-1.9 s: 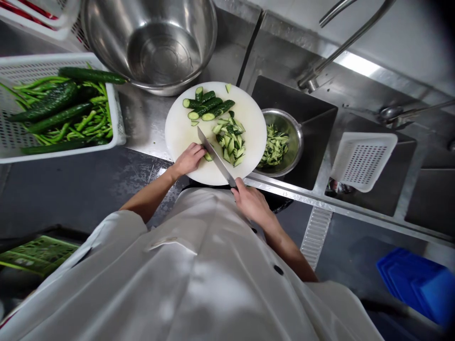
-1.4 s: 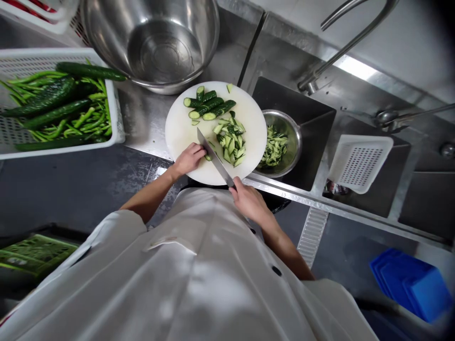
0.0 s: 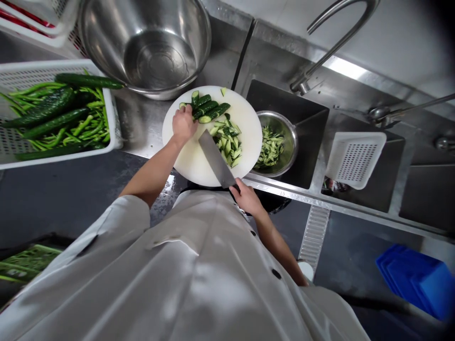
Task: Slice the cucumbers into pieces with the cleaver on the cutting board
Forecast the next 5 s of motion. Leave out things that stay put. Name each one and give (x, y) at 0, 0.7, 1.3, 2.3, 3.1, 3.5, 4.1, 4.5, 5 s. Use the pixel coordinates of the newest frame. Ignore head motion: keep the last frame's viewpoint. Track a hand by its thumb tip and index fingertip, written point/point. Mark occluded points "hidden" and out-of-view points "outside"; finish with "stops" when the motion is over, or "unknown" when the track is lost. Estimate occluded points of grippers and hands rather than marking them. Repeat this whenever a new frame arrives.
steel cleaver: (216, 159) (214, 161) (209, 157) (210, 161) (209, 176) (222, 156) (212, 160) (207, 158) (206, 158)
cucumber chunk: (191, 116) (202, 159) (202, 158) (201, 159) hidden hidden hidden hidden hidden
cucumber chunk: (209, 117) (209, 117) (209, 117) (209, 117) (210, 117) (188, 119) (199, 159) stops
left hand: (200, 113)/(191, 110) (198, 163)/(204, 159) (198, 161)/(205, 159) (198, 159)/(203, 160) (212, 123)/(207, 112) (195, 125)/(187, 124) (193, 159)/(199, 158) stops
right hand: (231, 187)/(231, 182) (231, 194)/(232, 188) (229, 191)/(230, 186) (227, 190)/(228, 184) (236, 198)/(234, 196) (236, 185)/(236, 180) (231, 191)/(231, 186) (225, 189)/(226, 185) (223, 189)/(224, 183)

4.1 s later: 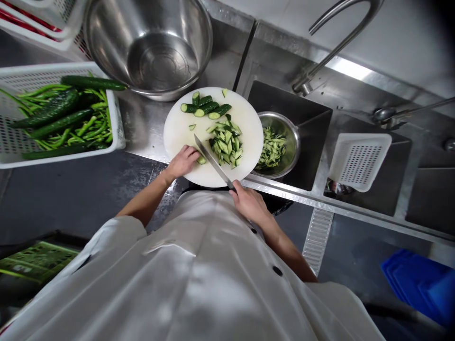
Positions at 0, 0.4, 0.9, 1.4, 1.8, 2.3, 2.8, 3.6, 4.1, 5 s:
steel cleaver: (213, 160) (208, 159) (207, 159) (203, 160) (205, 161) (213, 165) (221, 156) (215, 163) (207, 157) (208, 160)
cucumber chunk: (204, 110) (204, 110) (204, 110) (204, 110) (204, 110) (204, 110) (203, 108) (202, 159) stops
left hand: (194, 159)/(200, 158) (194, 159)/(201, 157) (194, 160)/(200, 159) (194, 160)/(199, 160) (194, 159)/(199, 161) (186, 131)/(188, 130) (211, 114)/(203, 108) (197, 161)/(203, 159) stops

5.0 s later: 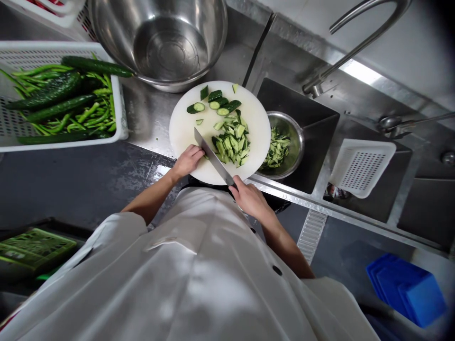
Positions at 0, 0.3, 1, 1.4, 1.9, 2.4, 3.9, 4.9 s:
steel cleaver: (213, 157) (212, 157) (224, 151) (222, 159) (217, 156) (219, 156) (214, 170) (223, 160)
cucumber chunk: (196, 108) (196, 108) (198, 122) (210, 151) (209, 152) (209, 154) hidden hidden
cucumber chunk: (204, 93) (204, 93) (204, 93) (204, 93) (204, 93) (204, 93) (204, 91) (197, 151)
left hand: (201, 156)/(205, 156) (201, 156)/(205, 158) (195, 130)/(197, 120) (202, 155)/(208, 153) (203, 152)/(207, 152) (201, 153)/(207, 153) (207, 96)/(203, 86) (196, 155)/(194, 146)
right hand: (229, 187)/(230, 181) (230, 187)/(231, 181) (236, 182)/(236, 178) (239, 191)/(239, 185) (236, 187)/(236, 183) (236, 187)/(236, 182) (235, 197)/(233, 194) (236, 190)/(237, 185)

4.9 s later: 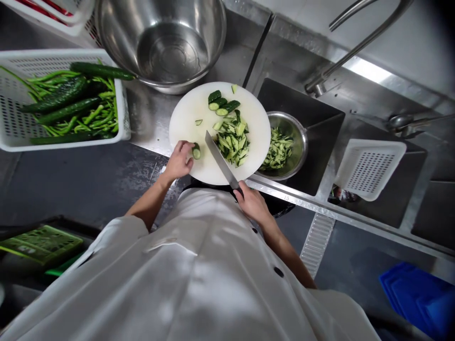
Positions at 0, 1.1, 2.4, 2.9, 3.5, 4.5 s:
steel cleaver: (221, 160) (219, 159) (215, 159) (216, 157) (220, 146) (216, 157)
cucumber chunk: (196, 151) (205, 152) (203, 151) (203, 151) hidden hidden
cucumber chunk: (215, 96) (215, 96) (215, 96) (215, 96) (215, 96) (182, 125)
left hand: (195, 155)/(193, 146) (201, 153)/(207, 151) (199, 152)/(205, 153) (201, 152)/(206, 154) (194, 139)/(198, 140) (186, 128)/(180, 123)

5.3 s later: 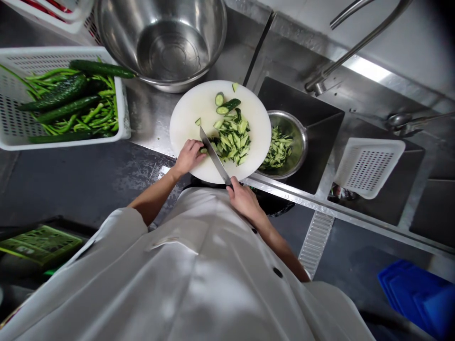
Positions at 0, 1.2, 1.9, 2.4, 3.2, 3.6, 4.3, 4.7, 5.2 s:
steel cleaver: (215, 156) (211, 153) (213, 154) (223, 148) (215, 158) (215, 158) (206, 148) (220, 134) (205, 161)
cucumber chunk: (220, 99) (220, 99) (220, 99) (220, 99) (220, 99) (220, 99) (220, 99) (220, 99) (231, 90)
left hand: (205, 153)/(204, 148) (202, 150)/(205, 152) (200, 150)/(204, 153) (200, 157)/(205, 149) (198, 154)/(203, 152) (198, 154)/(203, 153) (199, 154)/(203, 154) (197, 152)/(201, 151) (229, 101)/(228, 96)
right hand: (228, 187)/(229, 182) (227, 187)/(228, 180) (229, 189)/(230, 182) (239, 188)/(239, 183) (234, 195)/(235, 188) (233, 196)/(235, 189) (220, 180)/(221, 174) (233, 178)/(233, 173) (221, 189)/(219, 185)

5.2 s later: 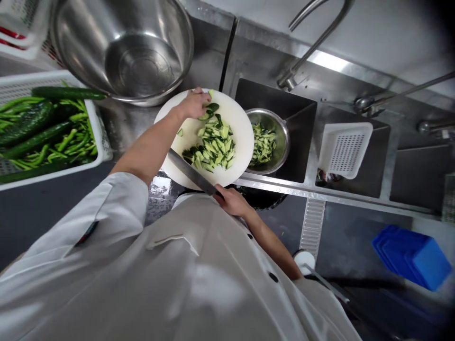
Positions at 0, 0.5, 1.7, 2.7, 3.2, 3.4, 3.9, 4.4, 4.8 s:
steel cleaver: (193, 172) (204, 149) (199, 160) (202, 162) (195, 159) (202, 160) (194, 174) (199, 162) (197, 165)
cucumber chunk: (207, 100) (168, 122) (193, 162) (191, 162) (190, 162) (190, 162) hidden hidden hidden
cucumber chunk: (210, 110) (210, 110) (210, 110) (210, 110) (210, 110) (210, 110) (210, 106) (186, 118) (186, 117)
left hand: (207, 109)/(206, 104) (171, 122)/(173, 124) (189, 164)/(196, 162) (189, 162)/(194, 163) (189, 161)/(194, 163) (188, 162)/(193, 163) (213, 116)/(215, 103) (180, 113)/(183, 106) (190, 125)/(189, 115)
right hand: (213, 197)/(211, 192) (218, 178)/(218, 170) (220, 192)/(220, 185) (218, 192)/(219, 186) (213, 188)/(215, 181) (221, 193)/(223, 188) (218, 199)/(217, 195) (217, 188)/(216, 184) (220, 191)/(220, 187)

